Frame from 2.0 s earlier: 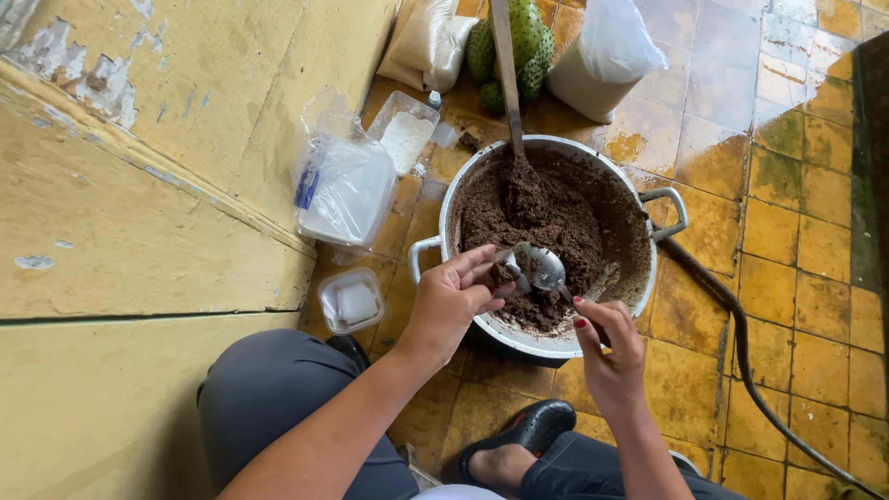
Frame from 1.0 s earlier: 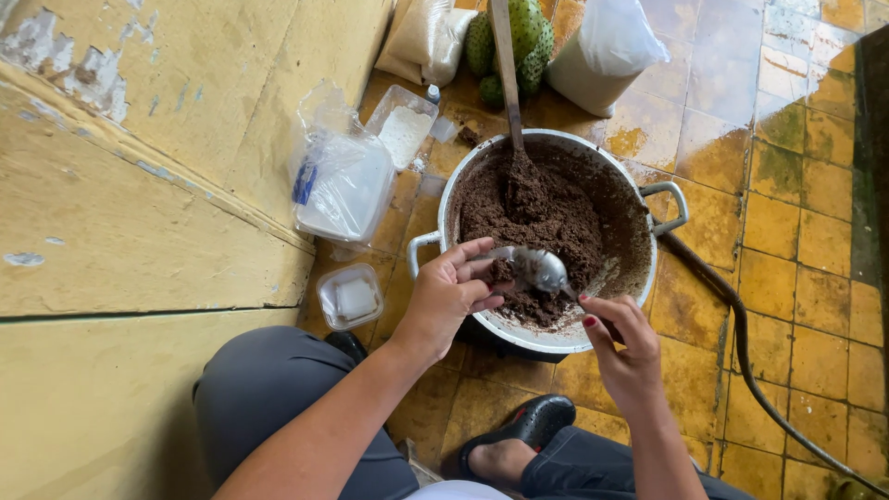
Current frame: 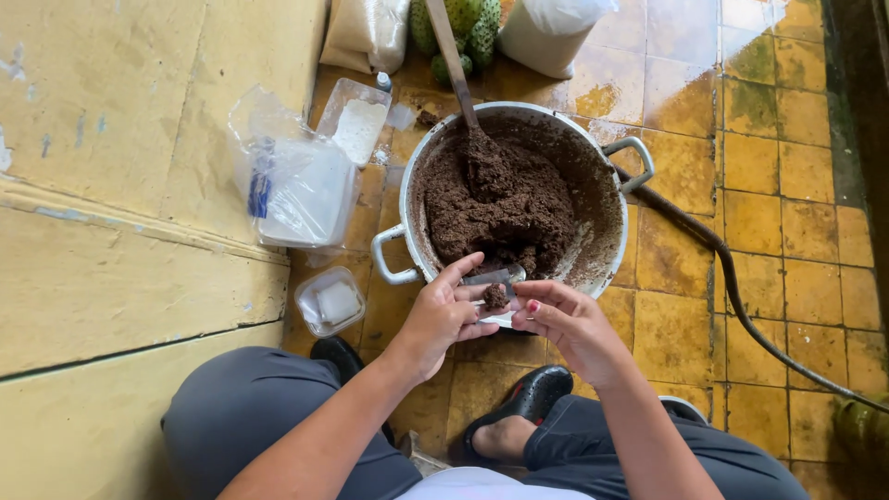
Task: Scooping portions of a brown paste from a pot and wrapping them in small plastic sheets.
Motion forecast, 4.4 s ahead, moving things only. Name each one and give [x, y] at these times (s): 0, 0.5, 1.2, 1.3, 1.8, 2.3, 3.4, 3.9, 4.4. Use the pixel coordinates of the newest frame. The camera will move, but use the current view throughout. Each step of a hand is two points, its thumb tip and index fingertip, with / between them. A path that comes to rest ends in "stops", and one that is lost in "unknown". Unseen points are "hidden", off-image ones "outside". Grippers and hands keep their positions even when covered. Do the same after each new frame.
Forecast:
small plastic sheet with brown paste: [495, 297] [494, 304] [497, 308] [496, 310] [503, 301] [508, 311] [494, 305] [494, 305] [484, 312]
left hand: [476, 314]/[484, 255] [472, 289]/[490, 284] [476, 294]/[489, 291] [477, 293]/[491, 290] [483, 307]/[497, 282] [512, 322]/[517, 293] [495, 305]/[501, 284] [496, 307]/[498, 284] [485, 320]/[494, 293]
right hand: [531, 309]/[516, 288] [514, 317]/[509, 297] [518, 318]/[501, 296] [516, 318]/[497, 295] [528, 318]/[508, 295] [532, 324]/[532, 302] [550, 341]/[557, 326] unknown

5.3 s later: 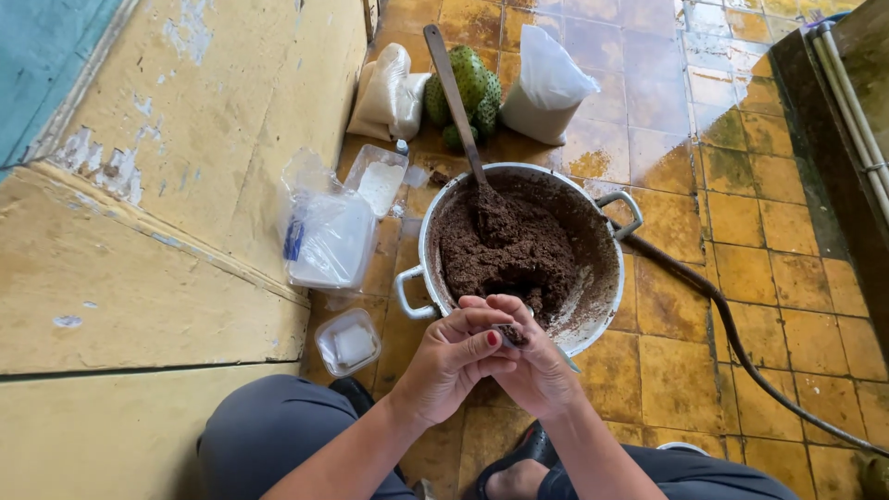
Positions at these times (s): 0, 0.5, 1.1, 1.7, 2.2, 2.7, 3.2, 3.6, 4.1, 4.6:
small plastic sheet with brown paste: [510, 335] [510, 339] [509, 340] [501, 321] [501, 328] [506, 337] [499, 319] [494, 315] [499, 319] [500, 325]
left hand: [497, 339]/[512, 320] [503, 343]/[513, 323] [504, 348]/[514, 328] [494, 332]/[501, 305] [492, 322]/[500, 292] [497, 323]/[500, 326] [485, 313]/[490, 308] [483, 314]/[487, 301] [488, 320]/[493, 304] [489, 326]/[495, 310]
right hand: [521, 337]/[494, 302] [531, 340]/[490, 301] [516, 338]/[491, 303] [523, 330]/[523, 299] [519, 325]/[518, 321] [521, 330]/[518, 333] [513, 347]/[514, 313] [506, 335]/[504, 308] [508, 339]/[508, 315] [508, 343]/[508, 317]

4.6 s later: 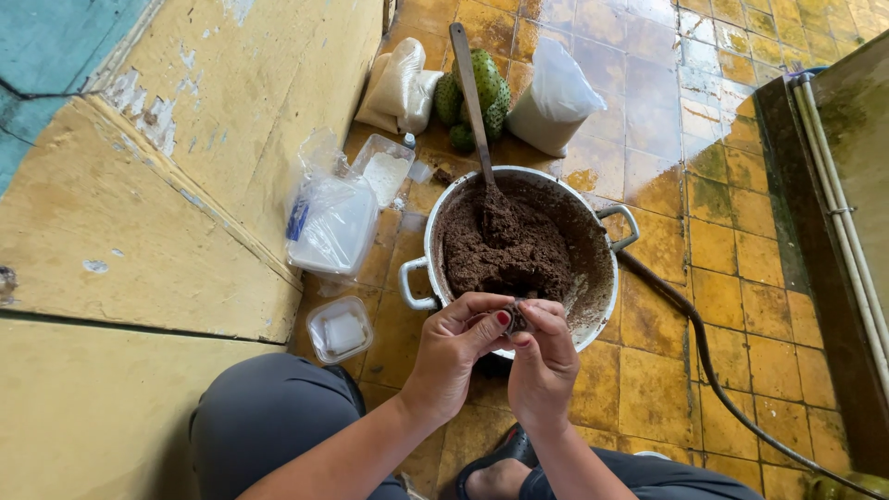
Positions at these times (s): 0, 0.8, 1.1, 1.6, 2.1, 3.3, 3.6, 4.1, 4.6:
small plastic sheet with brown paste: [515, 319] [519, 325] [520, 325] [517, 328] [521, 330] stops
left hand: [505, 319]/[511, 304] [510, 326]/[518, 314] [511, 331]/[520, 317] [496, 321]/[510, 310] [516, 341]/[518, 322] [514, 348]/[518, 326] [514, 351]/[517, 330] stops
right hand: [523, 337]/[524, 312] [526, 335]/[528, 319] [530, 333]/[529, 324] [539, 325]/[532, 324] [534, 334]/[533, 327] [530, 343]/[532, 333] stops

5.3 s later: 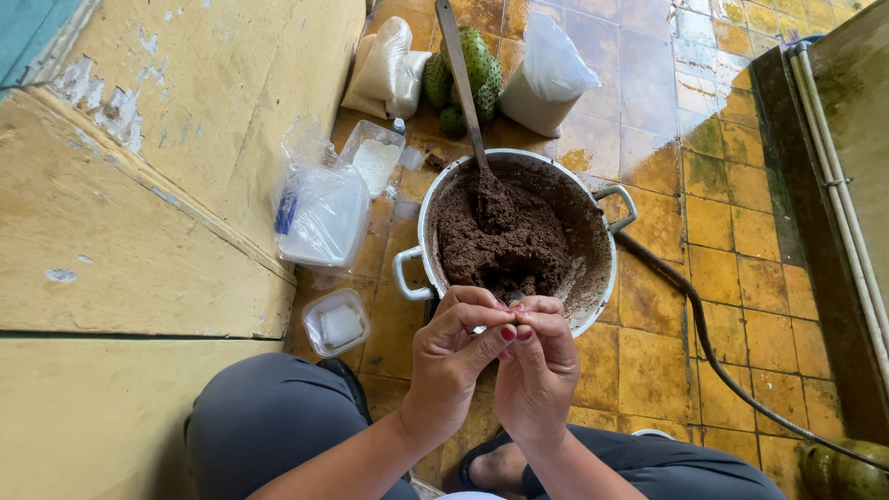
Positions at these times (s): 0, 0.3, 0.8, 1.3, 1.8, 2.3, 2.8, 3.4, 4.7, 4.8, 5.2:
small plastic sheet with brown paste: [515, 321] [515, 321] [518, 324] [519, 330] [516, 316] [568, 319] outside outside hidden hidden hidden
left hand: [509, 332]/[510, 322] [509, 333]/[509, 324] [510, 335]/[511, 323] [514, 342]/[515, 329] [505, 327]/[509, 308] [514, 329]/[522, 314] [469, 301]/[458, 298] [429, 269]/[416, 274] [359, 315]/[352, 314] [333, 320]/[323, 303] [327, 305]/[321, 293]
right hand: [525, 332]/[520, 324] [524, 333]/[521, 326] [533, 340]/[531, 317] [529, 340]/[527, 330] [531, 335]/[535, 313] [574, 333]/[584, 314] outside outside [615, 446]/[602, 426] [620, 444]/[603, 421] [579, 389]/[567, 388]

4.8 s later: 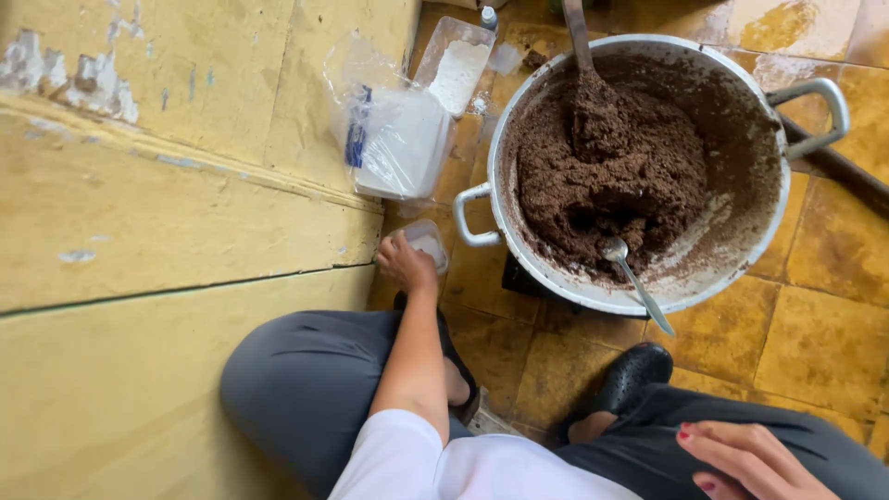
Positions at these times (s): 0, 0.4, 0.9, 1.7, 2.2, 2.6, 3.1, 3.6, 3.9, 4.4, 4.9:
metal spoon: [633, 281] [633, 281] [633, 281] [633, 281] [633, 281] [633, 281] [633, 281] [633, 281] [640, 262] [617, 241] [605, 239]
small clear plastic sheet: hidden hidden hidden hidden [409, 208] [415, 212] [423, 216] [430, 221] [453, 207] [423, 242] [431, 250]
left hand: [414, 252]/[404, 235] [413, 235]/[406, 223] [404, 231]/[405, 217] [417, 244]/[416, 234] [413, 224]/[427, 226] [476, 247]/[498, 247] [438, 257]/[412, 233] [436, 226]/[429, 211] [447, 199]/[446, 183] [404, 237]/[419, 221] [421, 245]/[438, 231]
right hand: [696, 475]/[676, 442] [653, 393]/[636, 388] [657, 389]/[634, 384] [710, 461]/[686, 424] [710, 434]/[683, 396] [603, 356]/[583, 324] [608, 342]/[586, 320] [639, 297]/[647, 274] [670, 320]/[669, 292] [627, 274]/[615, 262] [620, 272]/[606, 257]

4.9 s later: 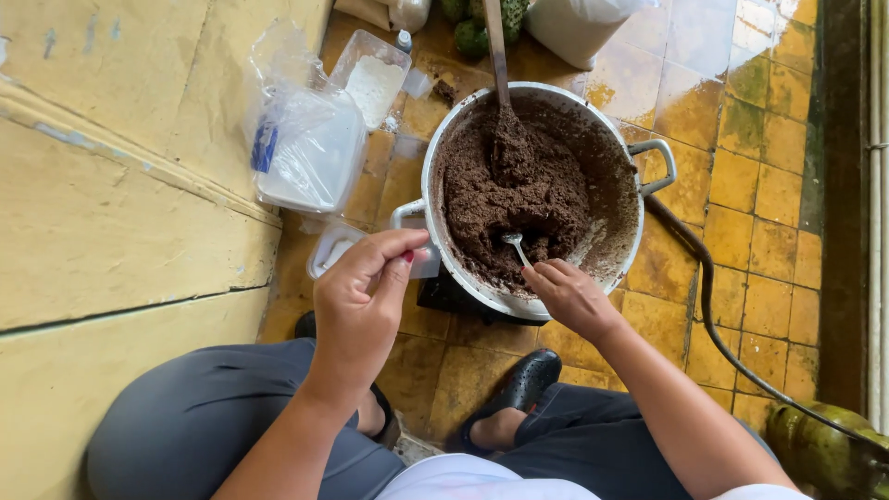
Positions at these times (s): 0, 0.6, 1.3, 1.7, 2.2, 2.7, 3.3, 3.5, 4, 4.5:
metal spoon: [521, 253] [534, 248] [539, 249] [537, 250] [568, 226] [535, 260] [500, 271] [500, 274] [500, 276] [505, 280]
small clear plastic sheet: [421, 258] [432, 253] [436, 245] [433, 253] [443, 242] [457, 254] [460, 260] [453, 261] [448, 258] [442, 262]
left hand: [407, 253]/[431, 238] [418, 254]/[440, 245] [414, 258]/[441, 239] [409, 256]/[437, 238] [421, 261]/[443, 234] [448, 272]/[454, 240] [455, 285]/[450, 234] [448, 285]/[442, 234] [439, 285]/[434, 234] [438, 287]/[435, 237]
right hand: [535, 282]/[523, 269] [548, 256]/[537, 251] [568, 245]/[556, 244] [574, 244]/[561, 244] [595, 255]/[585, 236] [554, 295]/[552, 295] [528, 311]/[524, 308] [528, 313]/[525, 307] [524, 313]/[522, 310] [537, 309]/[535, 304]

